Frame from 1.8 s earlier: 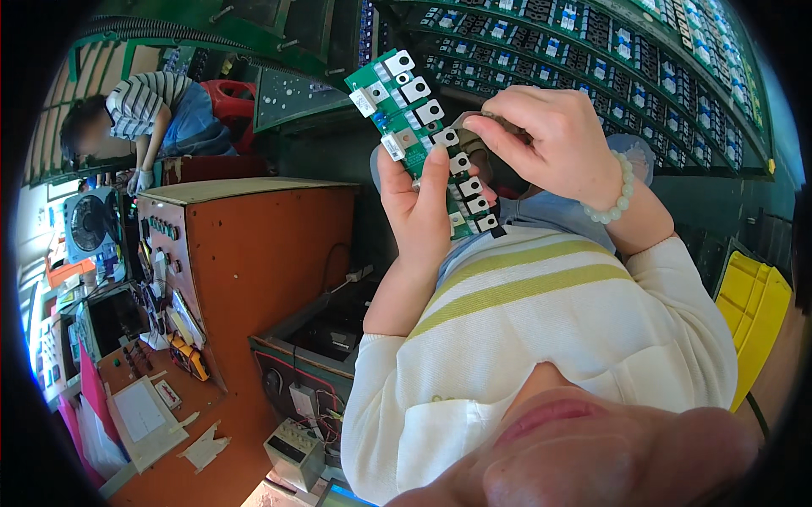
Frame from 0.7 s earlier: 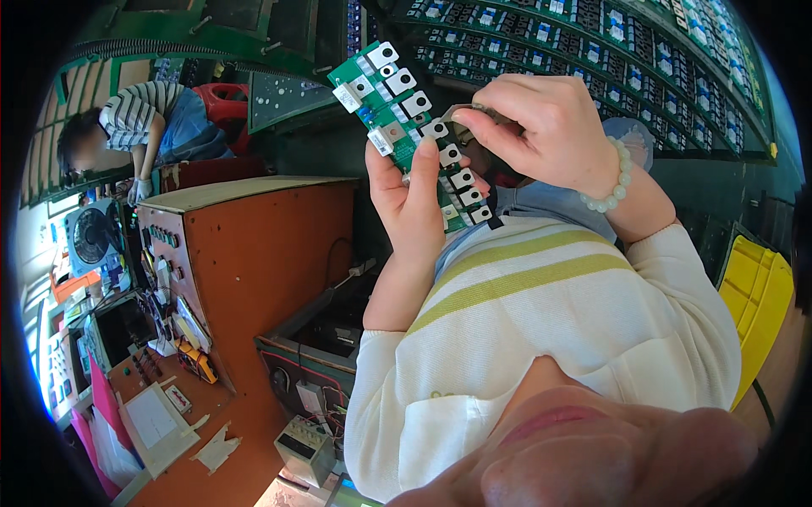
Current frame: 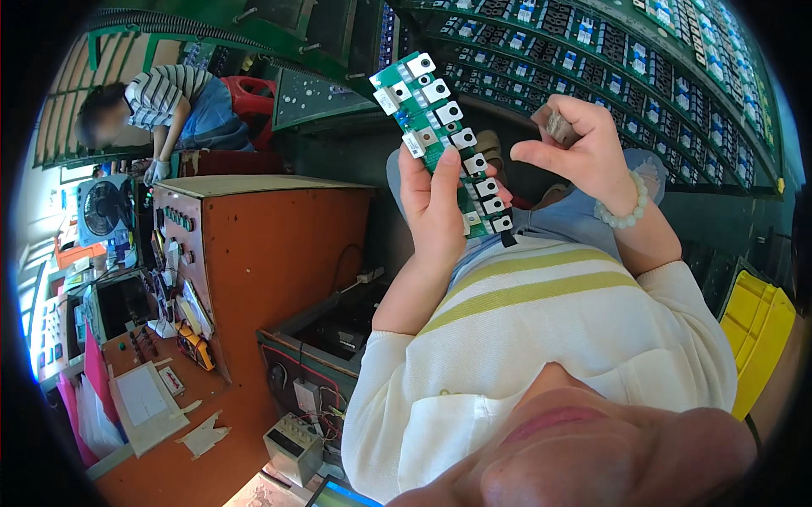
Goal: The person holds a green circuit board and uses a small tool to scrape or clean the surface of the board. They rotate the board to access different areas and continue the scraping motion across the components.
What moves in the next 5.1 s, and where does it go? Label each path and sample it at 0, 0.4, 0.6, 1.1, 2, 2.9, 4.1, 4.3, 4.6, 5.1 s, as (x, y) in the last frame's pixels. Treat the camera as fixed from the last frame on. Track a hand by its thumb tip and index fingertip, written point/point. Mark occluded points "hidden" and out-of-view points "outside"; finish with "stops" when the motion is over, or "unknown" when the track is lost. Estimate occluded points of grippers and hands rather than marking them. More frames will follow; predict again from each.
green circuit board: (441, 142) (445, 141) (450, 144) (454, 141) (453, 155) stops
small metal scraper blade: (558, 127) (541, 118) (551, 120) (568, 115) (559, 112) (557, 122) (570, 132) (570, 128) (569, 130) (556, 151)
left hand: (446, 149)/(447, 138) (421, 154)/(451, 135) (405, 157)/(454, 124) (508, 170)/(423, 116) (502, 172)/(416, 140) (491, 177)/(420, 144) (506, 170)/(447, 136) (506, 169)/(449, 136) (505, 172)/(452, 136) (481, 160)/(448, 142)
right hand: (523, 138)/(547, 147) (524, 132)/(538, 145) (525, 135)/(533, 133) (549, 120)/(530, 114) (551, 125)/(522, 114) (519, 154)/(514, 121) (526, 154)/(524, 121) (525, 152)/(520, 117) (522, 150)/(515, 118) (512, 167)/(496, 133)

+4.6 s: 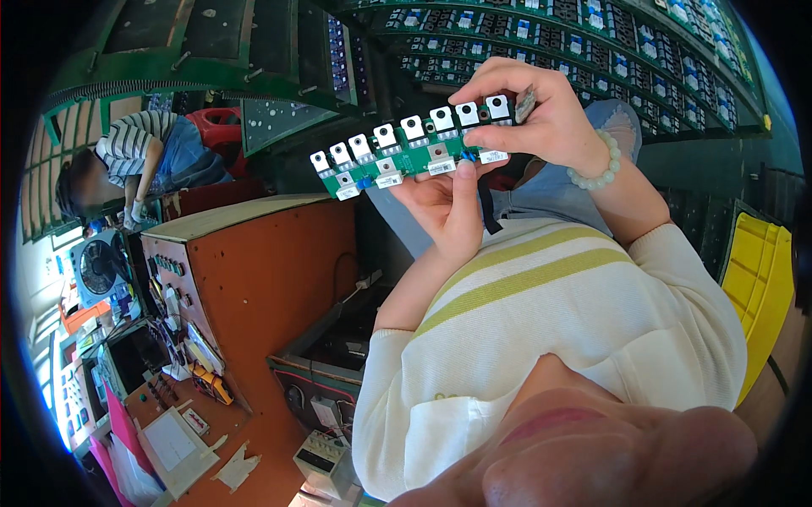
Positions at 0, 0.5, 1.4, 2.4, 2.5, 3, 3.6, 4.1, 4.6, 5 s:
green circuit board: (406, 152) (407, 157) (401, 156) (423, 167) (426, 167) (416, 164) (415, 163) (399, 155) (397, 148) (406, 142)
small metal scraper blade: (524, 105) (514, 130) (503, 130) (566, 121) (573, 120) (550, 110) (542, 89) (561, 95) (548, 92) (557, 86)
left hand: (465, 163)/(403, 136) (438, 155)/(401, 143) (424, 141)/(414, 120) (457, 156)/(442, 128) (460, 145)/(453, 122) (448, 145)/(438, 118) (439, 144)/(429, 117) (381, 152)/(402, 123) (384, 157)/(409, 120) (436, 157)/(448, 115)
right hand: (477, 137)/(462, 105) (470, 156)/(445, 124) (461, 157)/(451, 127) (493, 159)/(483, 125) (494, 148)/(484, 117) (482, 149)/(468, 116) (486, 143)/(464, 89) (496, 125)/(476, 88) (490, 108)/(468, 79) (508, 86)/(483, 57)

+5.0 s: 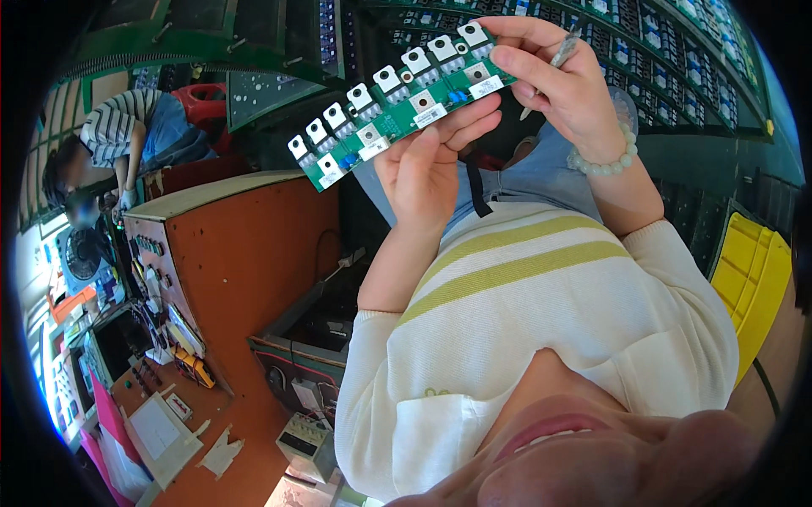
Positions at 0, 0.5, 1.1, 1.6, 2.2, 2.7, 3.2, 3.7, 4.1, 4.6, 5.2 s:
green circuit board: (391, 109) (377, 127) (384, 108) (365, 127) (362, 130) (391, 114) (403, 115) (408, 73) (407, 72) (419, 70) (366, 77)
small metal scraper blade: (558, 58) (538, 62) (513, 63) (489, 62) (492, 89) (521, 95) (536, 89) (533, 64) (523, 59) (544, 73) (551, 78)
left hand: (423, 126)/(438, 81) (426, 124)/(454, 101) (423, 112)/(419, 86) (407, 124)/(403, 103) (410, 128)/(421, 111) (442, 121)/(452, 102) (450, 126)/(462, 107) (451, 80)/(454, 59) (448, 79)/(452, 60) (443, 85)/(455, 68) (379, 84)/(402, 69)
right hand: (505, 55)/(480, 24) (485, 59)/(465, 34) (468, 45)/(451, 34) (445, 55)/(431, 52) (448, 90)/(432, 73) (488, 79)/(467, 68) (493, 78)/(471, 62) (492, 47)/(470, 27) (484, 43)/(464, 23) (509, 53)/(487, 28) (532, 70)/(503, 47)

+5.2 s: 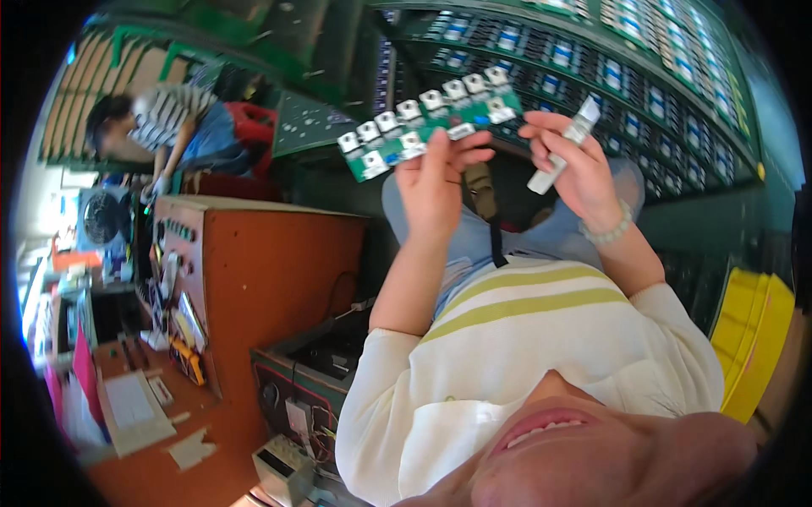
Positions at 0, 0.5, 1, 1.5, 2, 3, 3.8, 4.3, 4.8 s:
green circuit board: (429, 125) (461, 135) (454, 146) (458, 143) (463, 138) (457, 142) (464, 135) (487, 141) (483, 142)
small metal scraper blade: (566, 143) (579, 132) (566, 131) (557, 128) (559, 128) (550, 132) (567, 125) (594, 125) (591, 129)
left hand: (438, 133)/(456, 124) (456, 149)/(469, 123) (455, 156)/(465, 137) (460, 152)/(475, 142) (467, 144)/(483, 136) (459, 149)/(475, 142) (384, 162)/(389, 141) (396, 166)/(410, 154) (389, 164)/(406, 153)
right hand: (552, 136)/(532, 117) (568, 117)/(540, 105) (539, 126)/(520, 115) (539, 114)/(519, 106) (547, 110)/(526, 102) (540, 113)/(517, 111) (550, 110)/(535, 112) (576, 111)/(555, 103) (567, 116)/(546, 108)

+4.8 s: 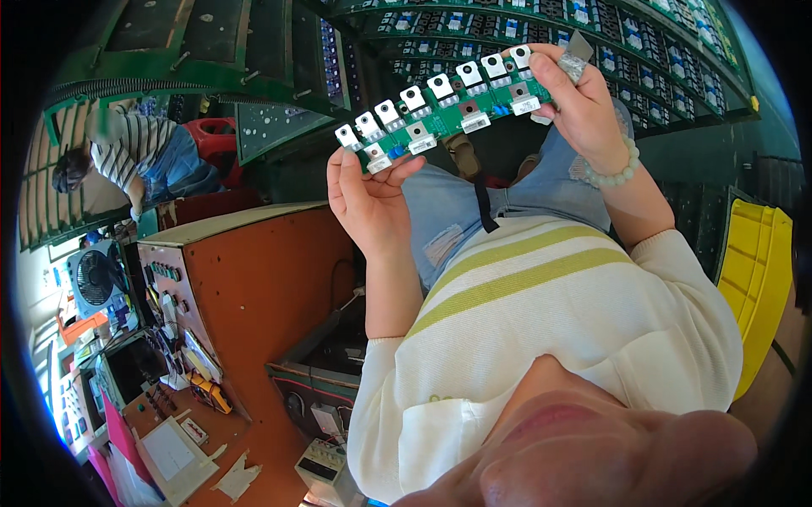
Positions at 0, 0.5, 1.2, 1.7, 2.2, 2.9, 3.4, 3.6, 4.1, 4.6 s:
green circuit board: (441, 109) (436, 112) (442, 103) (449, 94) stops
small metal scraper blade: (567, 72) (562, 70) (550, 74) (548, 72) (541, 68) (543, 69) (545, 73) (546, 74) (545, 77) (550, 78)
left hand: (342, 158)/(359, 140) (346, 162)/(353, 141) (379, 147)/(368, 128) (388, 134)/(376, 115) (399, 127)/(378, 107) (410, 126)/(380, 105) (412, 129)/(382, 107) (411, 130)/(383, 107) stops
right hand: (536, 62)/(509, 56) (536, 58)/(511, 58) (529, 54)/(506, 56) (534, 48)/(512, 50) (529, 45)/(513, 53) (525, 57)/(507, 44) (531, 56)/(512, 47) (533, 55)/(514, 46) stops

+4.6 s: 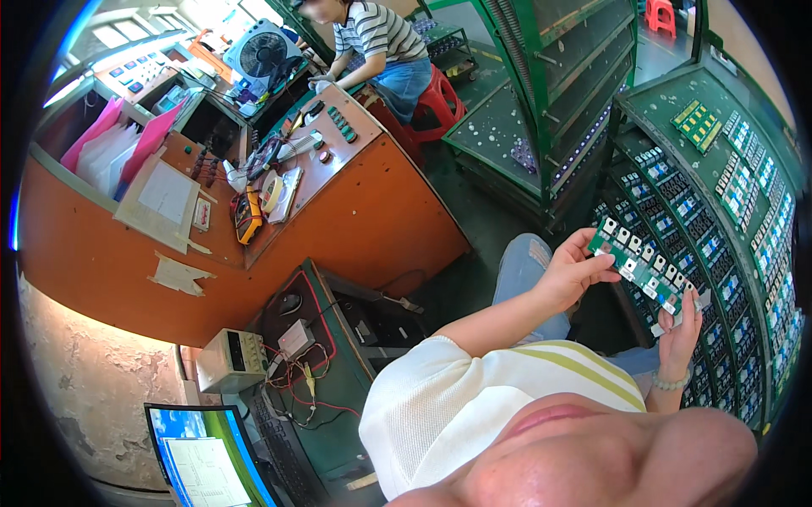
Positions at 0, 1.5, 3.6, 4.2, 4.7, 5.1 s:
green circuit board: (642, 265) (607, 261) (605, 268) (602, 269) (599, 262) (600, 262)
small metal scraper blade: (684, 312) (649, 328) (648, 280) (639, 272) stops
left hand: (607, 259)/(607, 234) (582, 234)/(613, 240) (590, 242)/(629, 267) (585, 243)/(620, 268) (582, 232)/(624, 248) (584, 232)/(625, 248)
right hand: (689, 295)/(683, 285) (610, 332)/(621, 314) (647, 281)/(651, 278) (636, 269)/(642, 269) stops

